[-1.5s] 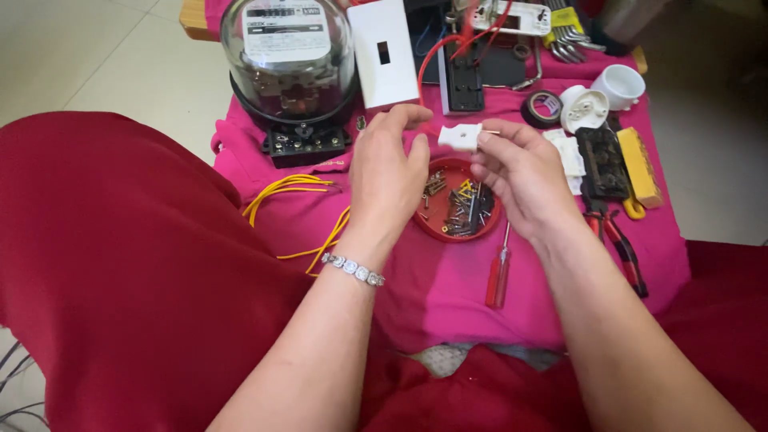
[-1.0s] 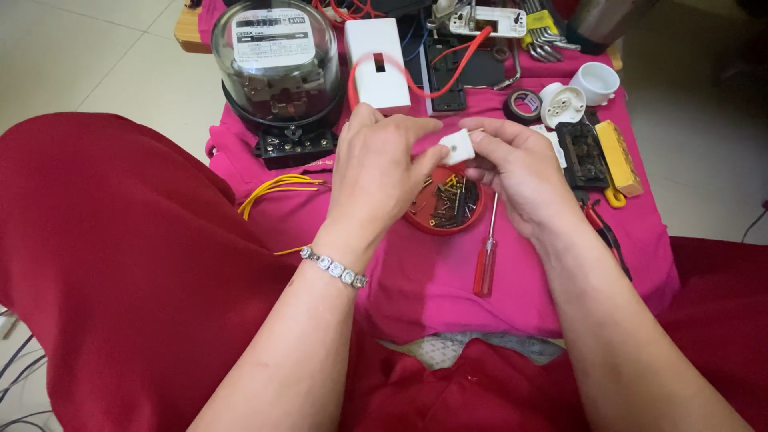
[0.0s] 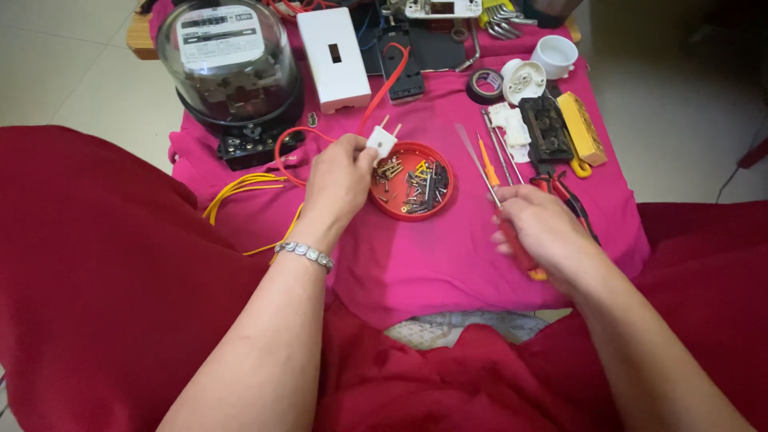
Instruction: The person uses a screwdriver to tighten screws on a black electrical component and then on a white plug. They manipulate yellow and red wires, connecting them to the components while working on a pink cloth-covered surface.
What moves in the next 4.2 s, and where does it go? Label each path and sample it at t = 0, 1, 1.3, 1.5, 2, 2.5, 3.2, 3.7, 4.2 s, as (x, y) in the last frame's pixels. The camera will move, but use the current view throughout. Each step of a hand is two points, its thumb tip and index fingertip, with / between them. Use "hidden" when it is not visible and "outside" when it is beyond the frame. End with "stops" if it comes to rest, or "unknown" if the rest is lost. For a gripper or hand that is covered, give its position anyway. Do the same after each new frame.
white two-pin plug with red cord: (382, 142) (370, 141) (370, 136) (368, 134) (368, 130) (368, 132) (364, 128) (368, 130) (374, 136)
long red-handled screwdriver: (497, 202) (454, 226) (451, 225) (446, 222) (447, 220) stops
left hand: (372, 155)/(371, 152) (370, 157)/(370, 145) (373, 153)/(369, 141) (370, 150)/(367, 138) (369, 147)/(367, 133) (367, 148)/(367, 133) (362, 146)/(360, 129) (366, 148)/(366, 133) (371, 153)/(373, 139)
right hand: (509, 210)/(498, 195) (450, 238)/(443, 204) (448, 232)/(443, 205) (449, 227)/(442, 205) (465, 215)/(434, 204) (466, 210)/(433, 203) (462, 199)/(431, 198) (465, 208)/(430, 204) (458, 220)/(443, 204)

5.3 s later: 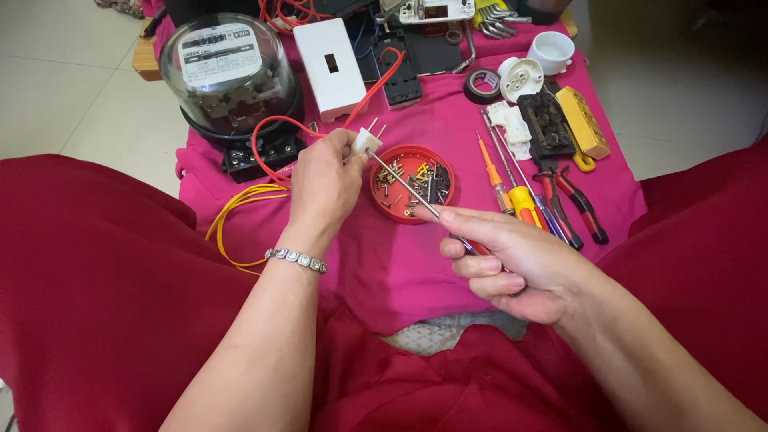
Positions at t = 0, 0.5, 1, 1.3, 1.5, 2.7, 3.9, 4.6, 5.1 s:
white two-pin plug with red cord: (366, 144) (367, 145) (376, 148) (379, 151) (385, 154) (392, 158) (398, 162) (380, 154) (382, 152)
long red-handled screwdriver: (437, 215) (445, 219) (450, 237) (450, 239) (455, 245) (459, 253) (471, 246) (470, 217) (465, 223)
left hand: (360, 161)/(358, 147) (362, 163)/(364, 152) (371, 165)/(376, 153) (374, 171)/(377, 156) (379, 173)/(382, 157) (386, 176)/(390, 163) (393, 178)/(397, 167) (372, 172)/(380, 156) (375, 174)/(380, 157)
right hand: (450, 215)/(418, 210) (438, 234)/(435, 213) (442, 228)/(431, 237) (440, 238)/(440, 235) (441, 223)/(436, 235) (437, 228)/(440, 222) (439, 212)/(437, 215) (427, 195)/(428, 185) (421, 196)/(421, 188)

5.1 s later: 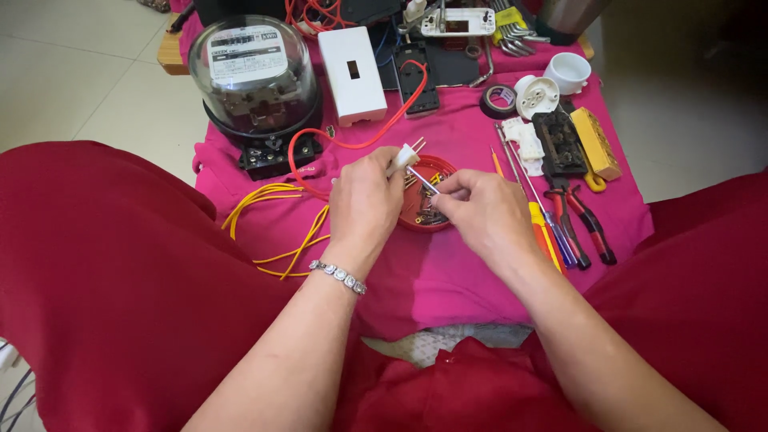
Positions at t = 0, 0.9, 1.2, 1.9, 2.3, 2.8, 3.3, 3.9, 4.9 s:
long red-handled screwdriver: (482, 233) (484, 232) (477, 230) (473, 247) (476, 245) (476, 245) (471, 244) (477, 236) (496, 223)
left hand: (398, 179)/(403, 162) (399, 165)/(395, 152) (407, 168)/(403, 157) (406, 173)/(403, 160) (406, 175)/(407, 161) (406, 175)/(407, 162) (406, 175)/(407, 163) (393, 173)/(397, 164) (408, 177)/(390, 143)
right hand: (441, 203)/(439, 195) (452, 193)/(446, 192) (444, 192)/(437, 191) (436, 190)/(428, 200) (436, 197)/(439, 198) (438, 203)/(439, 198) (435, 201)/(434, 193) (442, 195)/(439, 195) (486, 197)/(485, 182)

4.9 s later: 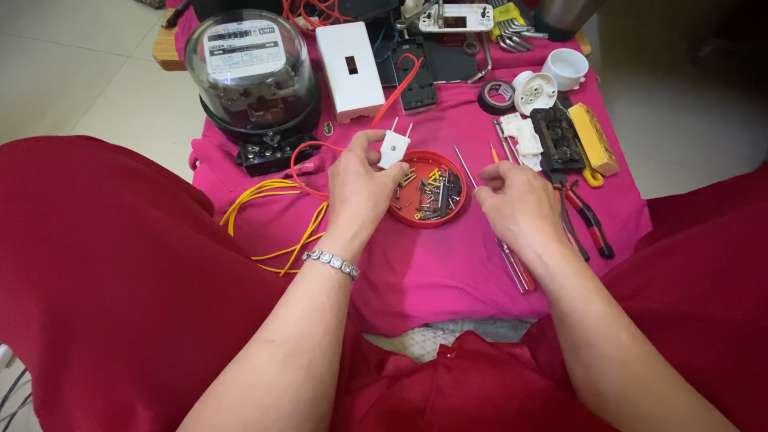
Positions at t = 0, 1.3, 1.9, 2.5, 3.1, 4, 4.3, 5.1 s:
long red-handled screwdriver: (493, 220) (464, 231) (468, 237) (467, 236) (468, 233) (475, 238) (478, 236) (478, 225)
left hand: (405, 172)/(387, 139) (396, 160)/(386, 143) (386, 162)/(383, 149) (387, 163)/(387, 150) (389, 163)/(388, 151) (387, 167)/(392, 152) (386, 168)/(390, 151) (391, 153)/(380, 127)
right hand: (483, 193)/(483, 179) (461, 246)/(455, 205) (471, 250)/(463, 220) (468, 246)/(461, 220) (469, 236)/(465, 229) (470, 249)/(470, 235) (472, 248)/(473, 235) (481, 232)/(474, 227)

